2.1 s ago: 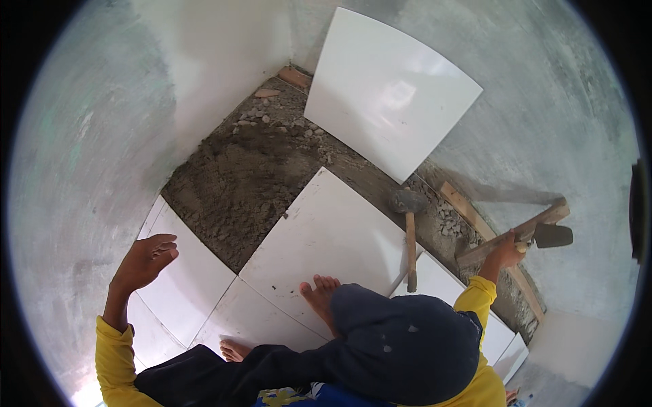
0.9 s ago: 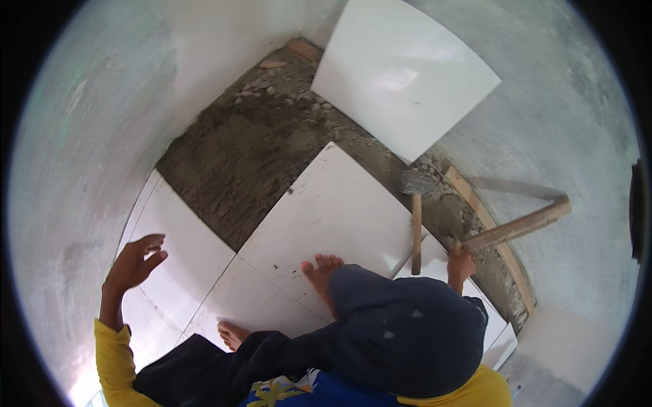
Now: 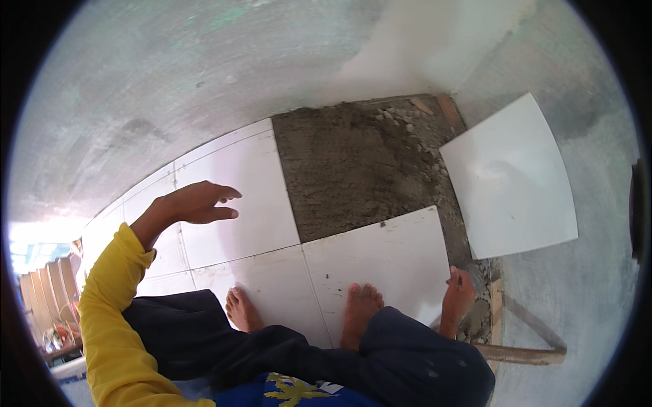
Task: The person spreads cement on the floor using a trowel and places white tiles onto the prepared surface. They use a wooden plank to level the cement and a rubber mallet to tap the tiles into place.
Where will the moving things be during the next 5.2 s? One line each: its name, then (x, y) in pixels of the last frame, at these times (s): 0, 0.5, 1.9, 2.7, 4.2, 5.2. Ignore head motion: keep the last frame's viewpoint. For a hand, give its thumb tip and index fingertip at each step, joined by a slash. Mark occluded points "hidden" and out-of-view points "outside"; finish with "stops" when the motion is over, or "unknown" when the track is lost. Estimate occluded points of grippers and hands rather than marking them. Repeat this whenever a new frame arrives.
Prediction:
steel trowel with wooden handle: (455, 254) (461, 258) hidden hidden (472, 330) (472, 330)
large white square tile: (511, 183) (511, 183) (516, 180) (516, 181) (545, 257) (537, 259)
left hand: (236, 215)/(237, 196) (230, 217)/(232, 201) (214, 216)/(220, 198) (230, 213)/(235, 195) stops
right hand: (453, 273)/(455, 273) (457, 276)/(458, 275) (562, 240)/(551, 229) (555, 231)/(551, 228) (568, 327)/(564, 319) (562, 322)/(556, 315)

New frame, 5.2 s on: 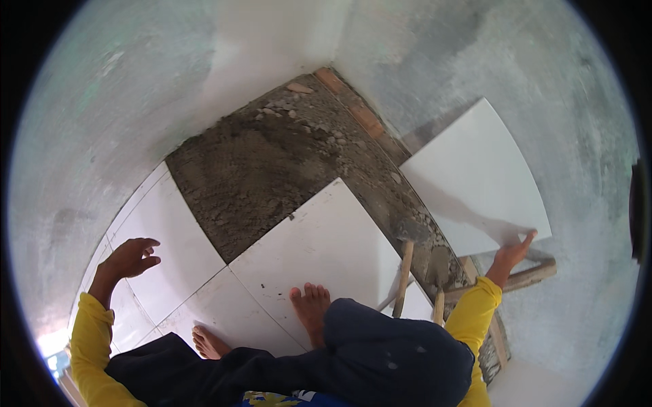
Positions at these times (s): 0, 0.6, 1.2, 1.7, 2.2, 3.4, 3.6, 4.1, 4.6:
left hand: (157, 262)/(155, 246) (149, 285)/(146, 267) (162, 282)/(161, 266) outside outside outside outside unknown
right hand: (535, 233)/(526, 228) (505, 203)/(511, 209) (313, 315)/(316, 295) (344, 353)/(344, 327) (370, 370)/(356, 336) outside/(233, 387) outside/(188, 393) outside/(139, 401) (140, 401)/(136, 391)

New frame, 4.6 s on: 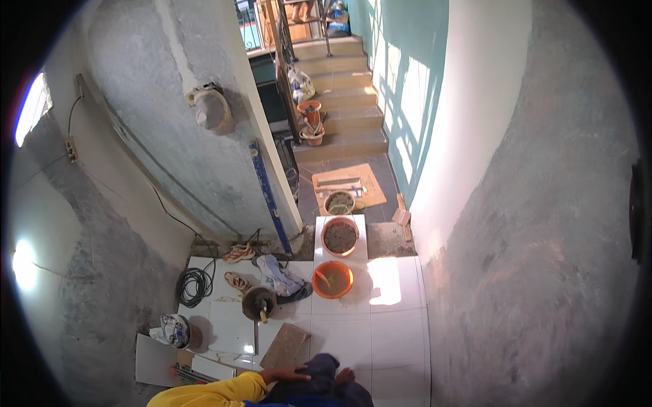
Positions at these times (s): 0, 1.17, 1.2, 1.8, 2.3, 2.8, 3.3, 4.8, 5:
orange mortar bucket with yellow handle: (340, 237) (335, 238) (335, 238) (377, 257) (387, 356) outside outside outside outside
left hand: (311, 378)/(306, 368) (328, 226)/(321, 226) (327, 229)/(320, 228) (364, 248)/(358, 246) (390, 345)/(389, 342) outside outside outside outside

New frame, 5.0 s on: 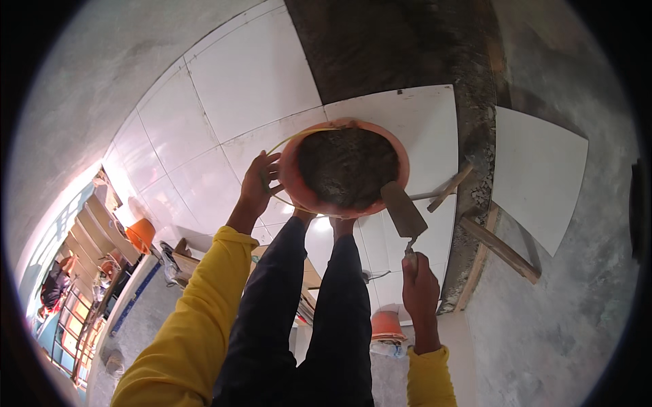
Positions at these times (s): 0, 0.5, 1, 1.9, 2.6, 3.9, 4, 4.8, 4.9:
steel trowel with wooden handle: (406, 221) (346, 187) (357, 178) (448, 20) (382, 178) (444, 167) (416, 203) (368, 176) (368, 174)
left hand: (263, 153)/(283, 156) (273, 151)/(293, 156) (267, 155)/(284, 160) (265, 154)/(283, 160) (285, 152)/(306, 160) (274, 138)/(293, 149) stops
right hand: (406, 262)/(415, 257) (357, 197)/(367, 199) (379, 199)/(385, 196) (452, 61)/(465, 55) (392, 187)/(398, 183) (455, 205)/(465, 191) (435, 233)/(443, 227) (382, 189)/(388, 186) (384, 188)/(387, 183)

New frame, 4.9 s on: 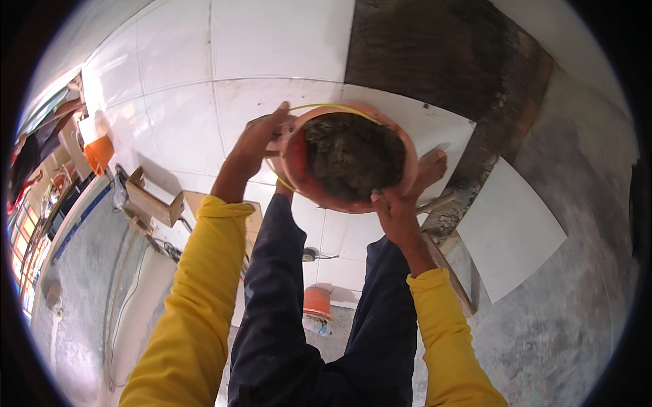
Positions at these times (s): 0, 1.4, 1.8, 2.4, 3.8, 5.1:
steel trowel with wooden handle: (365, 178) (379, 182) (367, 177) (460, 147) (369, 177) (477, 5)
orange mortar bucket with yellow handle: (348, 158) (362, 165) (355, 160) (351, 157) (362, 167) (351, 149)
left hand: (282, 105)/(295, 123) (312, 125)/(312, 137) (289, 112)/(303, 130) (278, 108)/(292, 130) (317, 127)/(315, 135) (285, 145)/(278, 135)
right hand: (374, 197)/(378, 191) (381, 189)/(385, 192) (372, 191)/(378, 190) (469, 179)/(465, 180) (373, 191)/(377, 187) (498, 29)/(505, 26)

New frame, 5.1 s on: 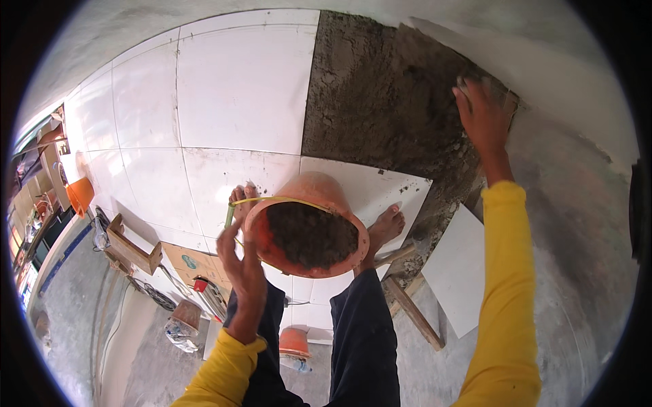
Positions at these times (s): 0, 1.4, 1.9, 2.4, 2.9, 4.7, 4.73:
steel trowel with wooden handle: (436, 63) (425, 106) (436, 194) (328, 241) (329, 246) (349, 56) (341, 55)
orange mortar bucket with yellow handle: (307, 230) (307, 230) (307, 230) (321, 238) (309, 228) stops
left hand: (246, 234)/(240, 220) (303, 247)/(299, 231) (226, 198)/(251, 204) (253, 219)/(281, 223) (229, 189)/(258, 197) (218, 167)/(223, 153) (217, 166)/(222, 153)
right hand: (456, 90)/(465, 83) (427, 134)/(431, 134) (428, 241)/(430, 236) (330, 246)/(334, 247) (344, 267)/(348, 266) (345, 68)/(344, 78) (341, 68)/(344, 75)

